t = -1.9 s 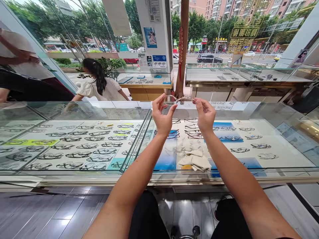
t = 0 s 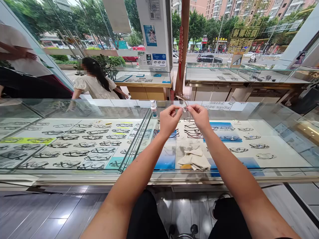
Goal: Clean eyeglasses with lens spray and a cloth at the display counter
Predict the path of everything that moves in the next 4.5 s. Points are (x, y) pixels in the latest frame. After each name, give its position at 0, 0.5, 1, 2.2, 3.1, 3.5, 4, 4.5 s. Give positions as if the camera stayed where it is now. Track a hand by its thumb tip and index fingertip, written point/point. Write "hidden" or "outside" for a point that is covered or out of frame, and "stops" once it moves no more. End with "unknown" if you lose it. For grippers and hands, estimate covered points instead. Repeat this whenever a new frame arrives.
thin light-framed eyeglasses: (182, 104) (184, 110) (173, 123) (171, 128) stops
left hand: (182, 108)/(181, 111) (185, 110)/(181, 114) (172, 122)/(173, 122) (168, 121)/(170, 121) (181, 109)/(179, 109) (184, 110)/(180, 110) (185, 111)/(180, 112) (184, 108)/(178, 111)
right hand: (186, 106)/(186, 109) (184, 109)/(182, 111) (190, 106)/(188, 110) (189, 109)/(187, 113) (182, 112)/(183, 115) (184, 111)/(186, 114) (185, 110)/(187, 112) (194, 104)/(195, 105)

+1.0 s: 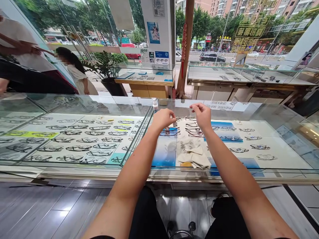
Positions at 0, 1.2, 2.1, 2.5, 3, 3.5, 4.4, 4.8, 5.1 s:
left hand: (173, 120)/(174, 120) (169, 119)/(171, 119) (183, 107)/(181, 107) (185, 109)/(182, 109) (187, 109)/(182, 110) (185, 107)/(180, 109) (185, 105)/(179, 108) (182, 103)/(176, 105) (186, 107)/(181, 109)
right hand: (192, 104)/(190, 108) (191, 107)/(189, 111) (184, 111)/(185, 113) (186, 109)/(187, 112) (187, 108)/(189, 111) (197, 103)/(197, 103) (197, 113)/(196, 99) (194, 114)/(193, 105) (181, 114)/(181, 109)

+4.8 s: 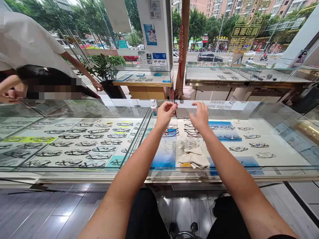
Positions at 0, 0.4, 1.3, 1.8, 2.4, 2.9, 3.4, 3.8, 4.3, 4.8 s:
black-framed eyeglasses: (176, 106) (180, 107) (185, 107) (185, 106) (186, 107) (186, 109) (183, 111) (190, 106) stops
small lens spray bottle: (154, 108) (154, 108) (152, 106) (153, 107) (164, 103) (171, 110) (172, 112) (177, 115) (167, 107) (152, 109)
left hand: (180, 104)/(174, 106) (184, 108)/(179, 110) (154, 106)/(146, 99) (158, 111)/(148, 101) (170, 104)/(167, 101) (164, 94)/(173, 113) (174, 101)/(174, 114) (183, 110)/(179, 119) (172, 103)/(169, 111) (156, 112)/(154, 110)
right hand: (192, 114)/(191, 106) (179, 115)/(179, 110) (181, 111)/(179, 110) (181, 111)/(179, 110) (182, 109)/(182, 113) (182, 108)/(181, 114) (180, 112)/(180, 118) (186, 104)/(184, 109) stops

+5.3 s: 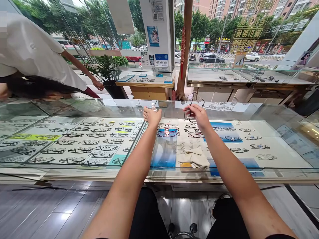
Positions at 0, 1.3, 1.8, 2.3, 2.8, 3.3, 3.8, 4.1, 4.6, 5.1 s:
black-framed eyeglasses: (191, 106) (203, 104) (204, 105) (198, 104) (187, 109) (185, 111) (184, 112) (184, 110) (183, 109) (180, 111)
beige cleaning cloth: (194, 157) (198, 158) (197, 147) (175, 109) (179, 106) (181, 110) (180, 114) (182, 110) (183, 109) (186, 112)
left hand: (160, 110)/(147, 105) (193, 158)/(194, 155) (199, 131)/(196, 128) (172, 99)/(172, 101) (176, 97)/(172, 104) (181, 104)/(177, 105) (184, 106)/(181, 112) (184, 107)/(182, 110) (184, 107)/(182, 109) (182, 105)/(180, 110)
right hand: (188, 105)/(186, 110) (202, 99)/(198, 104) (202, 100)/(198, 104) (196, 101)/(193, 107) (184, 109)/(183, 115) (182, 112)/(181, 117) (182, 114)/(182, 119) (185, 113)/(183, 117) (183, 113)/(181, 118) (180, 116)/(181, 122)

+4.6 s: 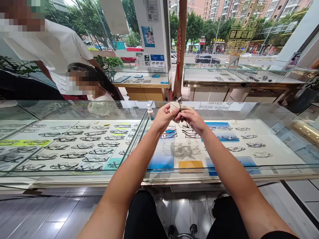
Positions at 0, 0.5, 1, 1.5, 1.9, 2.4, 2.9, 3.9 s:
black-framed eyeglasses: (179, 110) (177, 112) (178, 111) (178, 113) (179, 111) (189, 102) (187, 106) (185, 105)
beige cleaning cloth: (179, 110) (182, 113) (177, 113) (176, 115) (174, 113) (185, 119) (185, 120) (185, 117)
left hand: (180, 108)/(179, 109) (178, 106)/(176, 111) (178, 111)/(178, 106) (180, 111)/(178, 115) (172, 99)/(178, 108) (180, 108)/(184, 117) (188, 116)/(186, 117) (181, 105)/(182, 114)
right hand: (179, 113)/(177, 119) (177, 117)/(177, 123) (180, 115)/(178, 121) (178, 118)/(178, 123) (179, 114)/(179, 120) (188, 104)/(186, 107) (186, 106)/(182, 109) (185, 106)/(182, 107)

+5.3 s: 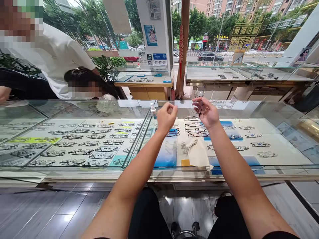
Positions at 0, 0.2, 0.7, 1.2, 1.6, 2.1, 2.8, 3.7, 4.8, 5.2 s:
black-framed eyeglasses: (198, 103) (196, 101) (191, 106) (183, 107) (186, 106) (181, 100) stops
left hand: (177, 106)/(174, 112) (157, 105)/(152, 101) (157, 106)/(146, 99) (184, 113)/(181, 98) (185, 110)/(176, 96) (178, 103)/(166, 93) (180, 104)/(169, 95) stops
right hand: (201, 97)/(197, 100) (197, 99)/(194, 103) (191, 104)/(190, 108) (188, 110)/(190, 117) (192, 105)/(192, 105) (186, 107)/(192, 97) (189, 105)/(194, 96) stops

